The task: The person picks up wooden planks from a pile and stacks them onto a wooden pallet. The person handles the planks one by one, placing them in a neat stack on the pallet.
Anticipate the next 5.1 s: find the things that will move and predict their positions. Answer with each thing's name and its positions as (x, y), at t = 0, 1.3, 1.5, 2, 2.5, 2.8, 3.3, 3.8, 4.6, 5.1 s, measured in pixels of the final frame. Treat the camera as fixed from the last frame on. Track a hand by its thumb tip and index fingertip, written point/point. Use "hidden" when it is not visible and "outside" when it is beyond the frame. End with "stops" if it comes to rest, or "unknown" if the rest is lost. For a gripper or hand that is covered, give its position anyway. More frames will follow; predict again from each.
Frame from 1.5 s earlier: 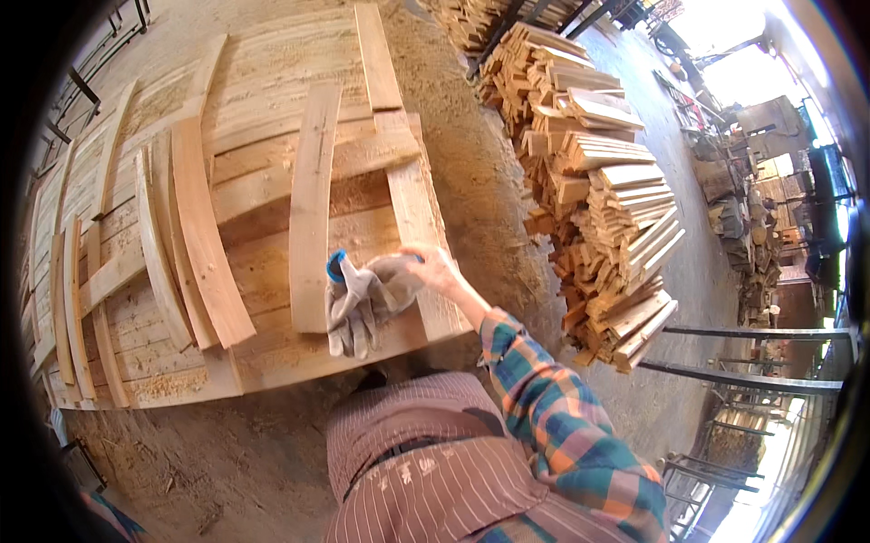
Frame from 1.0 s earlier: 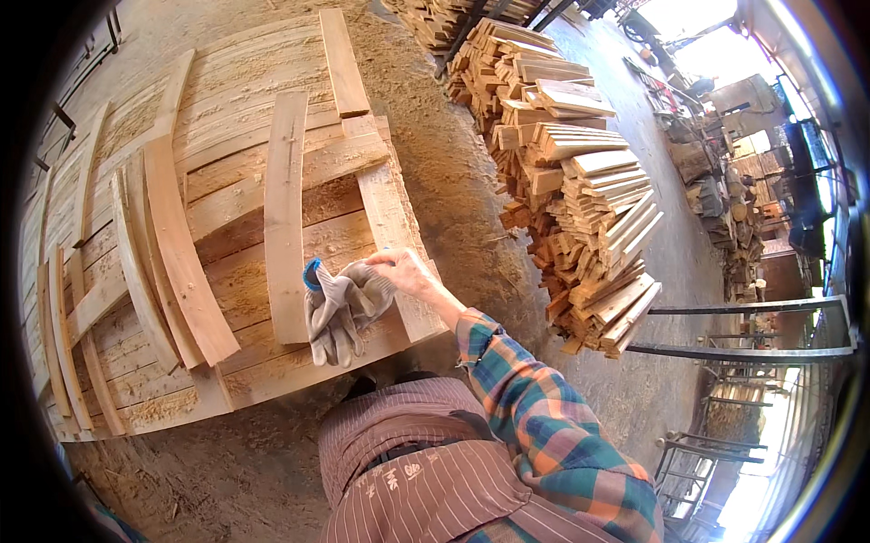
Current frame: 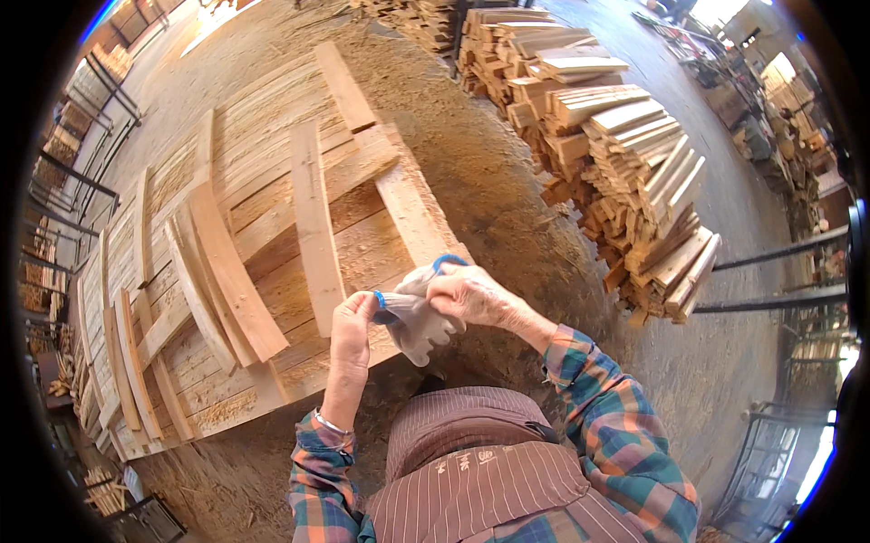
left hand: (373, 294)/(382, 297) (593, 346)/(600, 339) (567, 355)/(563, 349) (527, 346)/(529, 341) (497, 290)/(503, 294) (490, 276)/(499, 265) (498, 269)/(500, 253) (537, 246)/(532, 228) (537, 236)/(545, 200) (577, 199)/(597, 179)
right hand: (438, 300)/(443, 298) (580, 327)/(580, 326) (567, 339)/(571, 342) (523, 344)/(525, 341) (515, 345)/(524, 345) (516, 351)/(522, 350) (523, 355)/(529, 353) (522, 354)/(530, 351) (543, 326)/(557, 325) (556, 268)/(567, 270)

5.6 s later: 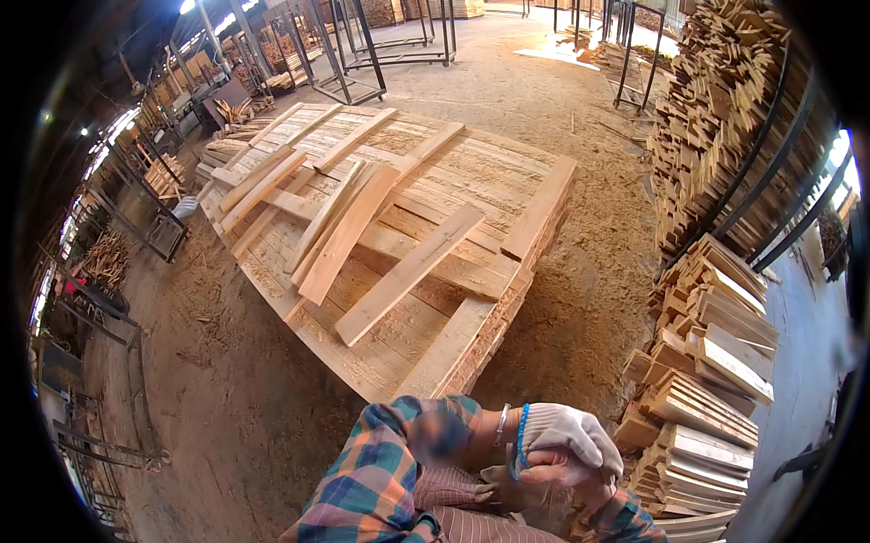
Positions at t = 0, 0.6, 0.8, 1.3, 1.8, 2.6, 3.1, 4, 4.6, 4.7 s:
left hand: (586, 452)/(584, 453) (527, 314)/(531, 311) (554, 297)/(556, 290) (589, 279)/(577, 272) (624, 225)/(629, 220) (612, 156)/(613, 149) (589, 129)/(589, 126) (481, 77)/(479, 74) (431, 72)/(429, 68) (420, 70)/(414, 67)
right hand: (519, 465)/(521, 475) (601, 312)/(593, 304) (592, 299)/(585, 279) (591, 292)/(583, 256) (614, 258)/(616, 256) (595, 145)/(586, 145) (570, 120)/(560, 124) (472, 80)/(464, 87) (414, 78)/(408, 83) (409, 86)/(405, 91)

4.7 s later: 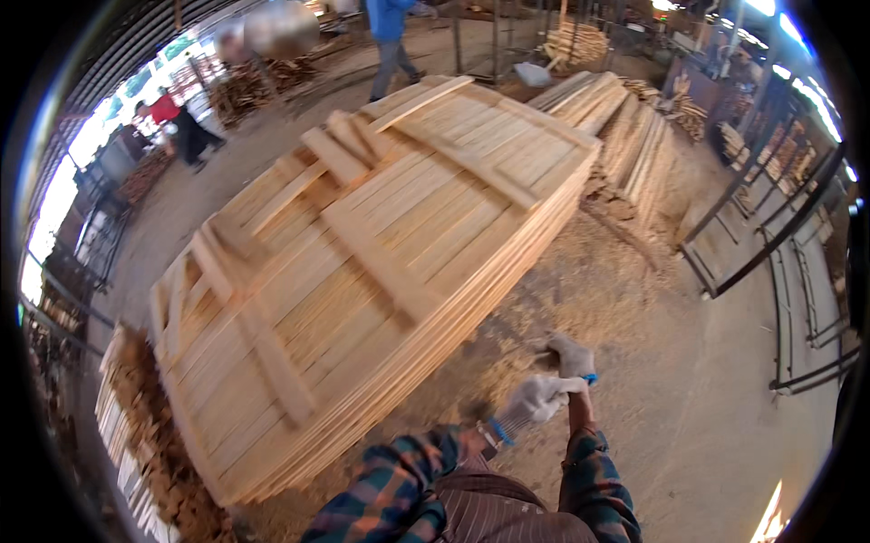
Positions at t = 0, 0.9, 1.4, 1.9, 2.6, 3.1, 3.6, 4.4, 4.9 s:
bundle of short wooden planks: (226, 255) (226, 255) (226, 255) (226, 255) (226, 255) (226, 255) (226, 255) (351, 164) (354, 158)
left hand: (570, 389)/(581, 374) (598, 246)/(604, 245) (609, 218)/(617, 215) (546, 193)/(555, 200) (549, 220)/(552, 227) (544, 192)/(547, 202) (509, 208)/(508, 219) (341, 168)/(335, 181) (353, 164)/(348, 175)
right hand: (564, 360)/(558, 352) (564, 264)/(565, 264) (585, 234)/(583, 238) (519, 140)/(501, 143) (525, 154)/(504, 158) (499, 174)/(500, 155) (447, 181)/(436, 178) (375, 142)/(376, 148) (380, 134)/(376, 146)

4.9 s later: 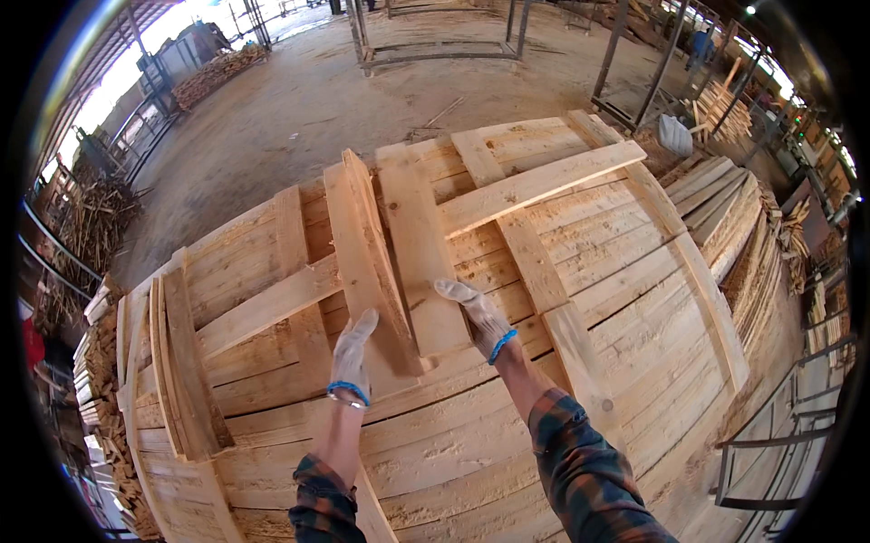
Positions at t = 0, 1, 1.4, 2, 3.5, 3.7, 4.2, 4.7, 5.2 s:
bundle of short wooden planks: (394, 258) outside (579, 513) (540, 518) stops
bundle of short wooden planks: (181, 367) (181, 367) (181, 367) (181, 367) (175, 373) (175, 373) (179, 470) outside outside
left hand: (374, 318)/(367, 311) outside (540, 517)/(554, 515) outside (175, 411)/(180, 398) (171, 401)/(182, 394) (189, 524)/(198, 499) outside outside
right hand: (448, 284)/(435, 285) outside (593, 491)/(580, 491) outside (202, 409)/(212, 396) (185, 413)/(197, 402) outside/(252, 528) unknown

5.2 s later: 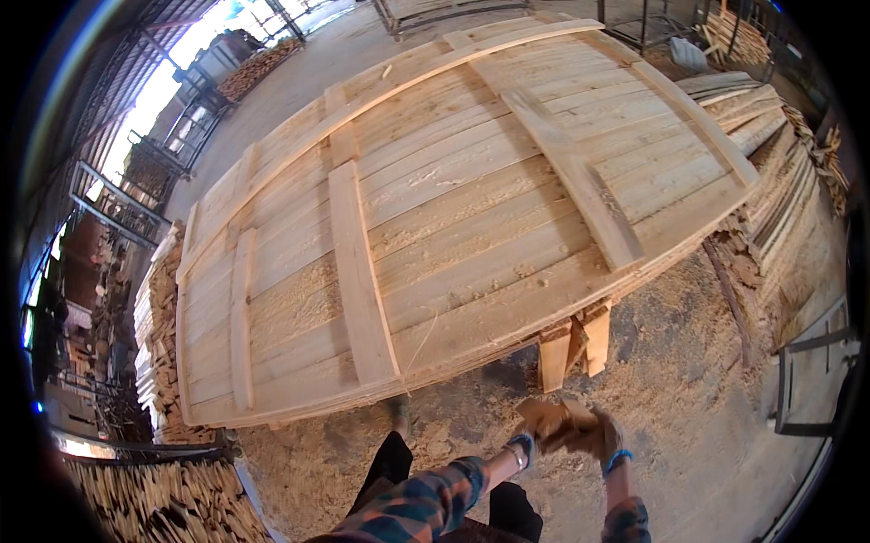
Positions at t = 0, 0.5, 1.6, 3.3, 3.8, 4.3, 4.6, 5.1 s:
bundle of short wooden planks: (560, 421) (525, 376) hidden hidden hidden hidden hidden hidden
long wooden plank: (333, 121) (333, 121) (333, 121) (370, 120) (398, 110) (403, 115) (381, 126) (376, 146)
left hand: (552, 418)/(559, 420) (334, 383)/(314, 365) (275, 355)/(258, 346) (260, 238)/(241, 218) (300, 205)/(296, 169) (294, 205)/(294, 170) (310, 200)/(307, 166) (308, 200)/(305, 165)
right hand: (608, 410)/(598, 412) (572, 364)/(582, 347) (429, 307)/(440, 254) (375, 146)/(364, 122) (392, 124)/(381, 109) (404, 131)/(391, 115) (410, 131)/(399, 110) (367, 173)/(400, 154)

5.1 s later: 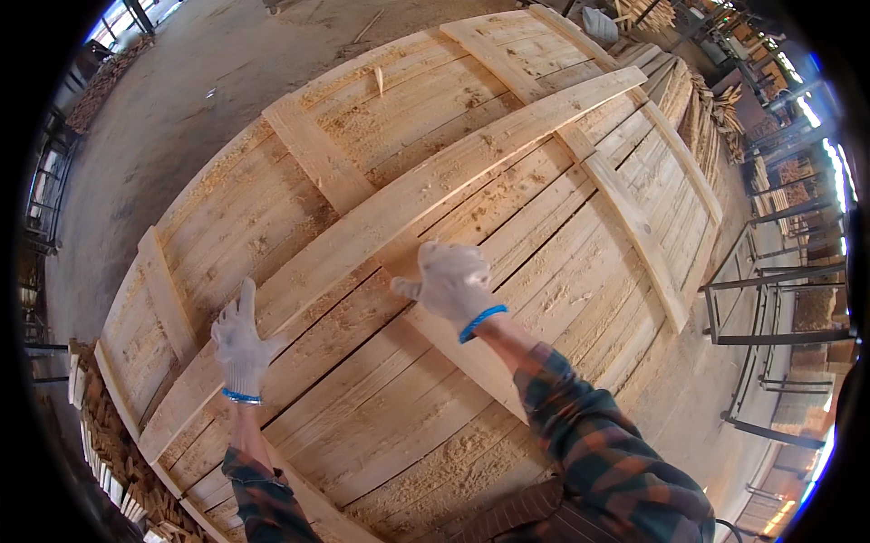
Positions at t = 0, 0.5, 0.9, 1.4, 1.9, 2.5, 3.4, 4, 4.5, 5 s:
long wooden plank: (374, 224) (394, 200) (408, 191) (430, 180) (427, 179) (425, 182) (449, 188) (434, 193) (409, 209) (456, 257)
left hand: (280, 340)/(245, 281) (271, 334)/(238, 275) (275, 331)/(237, 274) (266, 334)/(231, 283) (264, 330)/(234, 283) (277, 333)/(238, 276) (267, 384)/(230, 331) (260, 378)/(233, 324) (277, 378)/(234, 346) (549, 404)/(532, 376)
right hand: (404, 291)/(433, 241) (393, 279)/(417, 228) (461, 186)/(452, 198) (566, 157)/(592, 140) (554, 149)/(576, 136) (497, 168)/(492, 179) (470, 185)/(466, 202) (461, 187)/(455, 197) (514, 287)/(505, 268) (652, 412)/(651, 406)

